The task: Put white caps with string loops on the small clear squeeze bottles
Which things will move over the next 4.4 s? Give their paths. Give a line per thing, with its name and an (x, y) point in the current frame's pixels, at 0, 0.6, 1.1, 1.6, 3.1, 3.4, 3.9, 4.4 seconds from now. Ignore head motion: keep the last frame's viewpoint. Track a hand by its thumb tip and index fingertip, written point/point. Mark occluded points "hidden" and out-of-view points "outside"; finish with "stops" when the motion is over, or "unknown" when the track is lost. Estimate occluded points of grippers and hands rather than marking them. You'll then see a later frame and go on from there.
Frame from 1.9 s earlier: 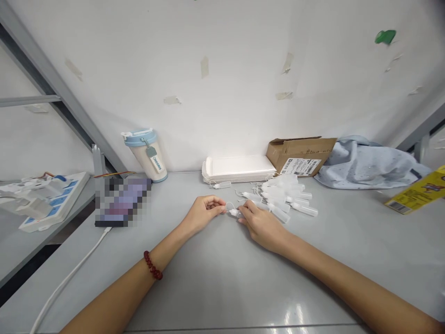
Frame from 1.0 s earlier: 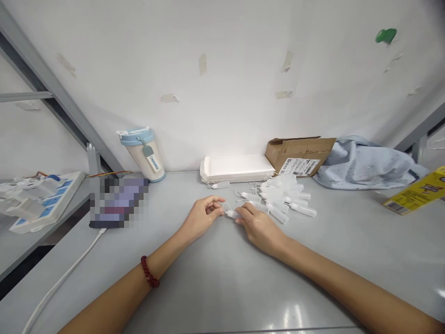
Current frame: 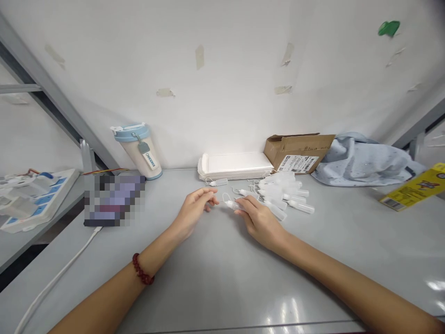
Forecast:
small clear squeeze bottle with white cap: (235, 205) (234, 205) (236, 201) (233, 204) (222, 189) stops
small clear squeeze bottle with white cap: (250, 195) hidden hidden hidden (244, 198) (242, 200) (239, 202) (237, 207)
left hand: (215, 193)/(219, 193) (223, 199)/(221, 209) (217, 194)/(218, 204) (225, 201)/(223, 211) (223, 200)/(225, 198) (223, 204)/(226, 201) (222, 199)/(225, 206) (222, 199)/(226, 206)
right hand: (240, 210)/(234, 205) (239, 208)/(235, 206) (243, 204)/(237, 203) (241, 206)/(234, 202) (244, 202)/(241, 201) (244, 203)/(240, 203) (241, 206)/(238, 204) (238, 211)/(236, 207)

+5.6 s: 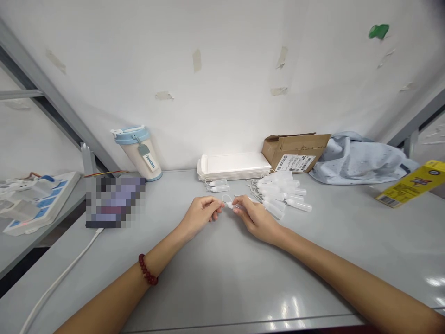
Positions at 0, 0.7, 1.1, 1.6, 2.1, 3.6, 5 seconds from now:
small clear squeeze bottle with white cap: (235, 206) (235, 208) (235, 209) (235, 209) (235, 212) (223, 192) hidden
small clear squeeze bottle with white cap: hidden hidden hidden hidden hidden (252, 199) (240, 204)
left hand: (222, 201)/(225, 209) (223, 203)/(225, 212) (223, 205)/(225, 213) (224, 203)/(222, 212) (225, 206)/(223, 217) (214, 197)/(214, 197) (224, 208)/(227, 203)
right hand: (237, 209)/(233, 206) (238, 211)/(233, 209) (238, 211)/(233, 209) (236, 212)/(232, 209) (236, 215)/(232, 210) (243, 205)/(242, 196) (238, 209)/(240, 203)

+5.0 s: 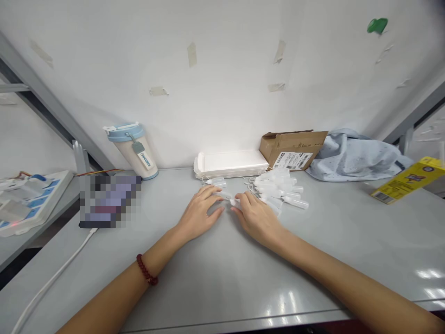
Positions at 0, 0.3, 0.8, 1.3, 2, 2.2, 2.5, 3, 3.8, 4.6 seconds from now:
right hand: (235, 207)/(237, 201) (235, 209)/(236, 202) (236, 207)/(237, 203) (237, 207)/(238, 204) (236, 207)/(238, 204) (237, 207)/(238, 204) (237, 206)/(238, 203) (237, 206)/(235, 205) (236, 208)/(234, 207) (236, 210)/(232, 209)

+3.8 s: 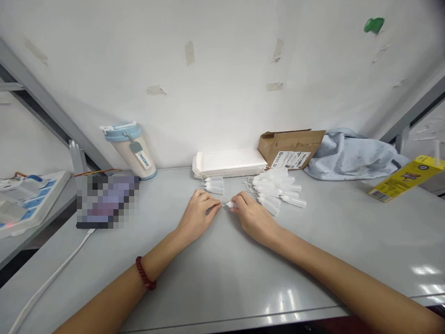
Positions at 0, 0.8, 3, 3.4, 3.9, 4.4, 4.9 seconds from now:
left hand: (220, 205)/(225, 205) (220, 206)/(226, 208) (224, 209)/(226, 212) (222, 209)/(226, 210) (225, 211)/(227, 213) (224, 208)/(226, 211) (225, 210)/(225, 216)
right hand: (234, 208)/(232, 206) (235, 209)/(230, 208) (242, 235)/(234, 224) (242, 210)/(235, 207) (245, 207)/(236, 205) (246, 207)/(237, 204) (246, 211)/(237, 208)

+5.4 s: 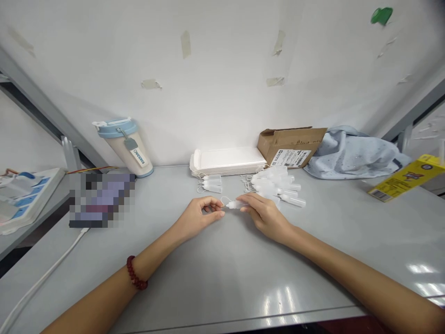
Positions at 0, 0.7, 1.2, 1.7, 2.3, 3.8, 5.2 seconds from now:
small clear squeeze bottle with white cap: (236, 204) (235, 211) (236, 205) (217, 194) stops
small clear squeeze bottle with white cap: hidden hidden hidden hidden hidden (239, 200) (235, 210)
left hand: (225, 212)/(224, 212) (223, 212)/(223, 219) (224, 210)/(224, 212) (209, 195)/(207, 204) (204, 196)/(203, 201) (219, 207)/(219, 208) (222, 213)/(223, 218)
right hand: (245, 207)/(236, 204) (243, 213)/(234, 209) (244, 208)/(235, 203) (257, 187)/(254, 181) (261, 185)/(257, 180) (247, 203)/(245, 198) (244, 211)/(238, 208)

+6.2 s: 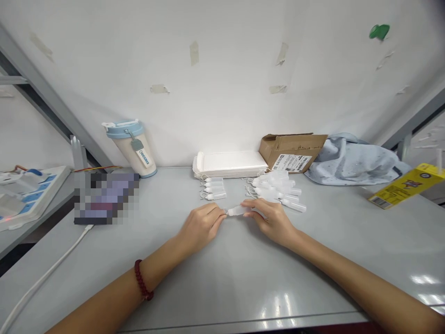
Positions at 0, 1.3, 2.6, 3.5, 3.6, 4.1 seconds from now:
small clear squeeze bottle with white cap: (238, 212) (219, 201) stops
left hand: (223, 215)/(226, 218) (208, 201)/(202, 210) (225, 218)/(226, 218) stops
right hand: (248, 210)/(242, 207) (262, 195)/(264, 191) (244, 211)/(239, 211) (243, 212)/(237, 215) stops

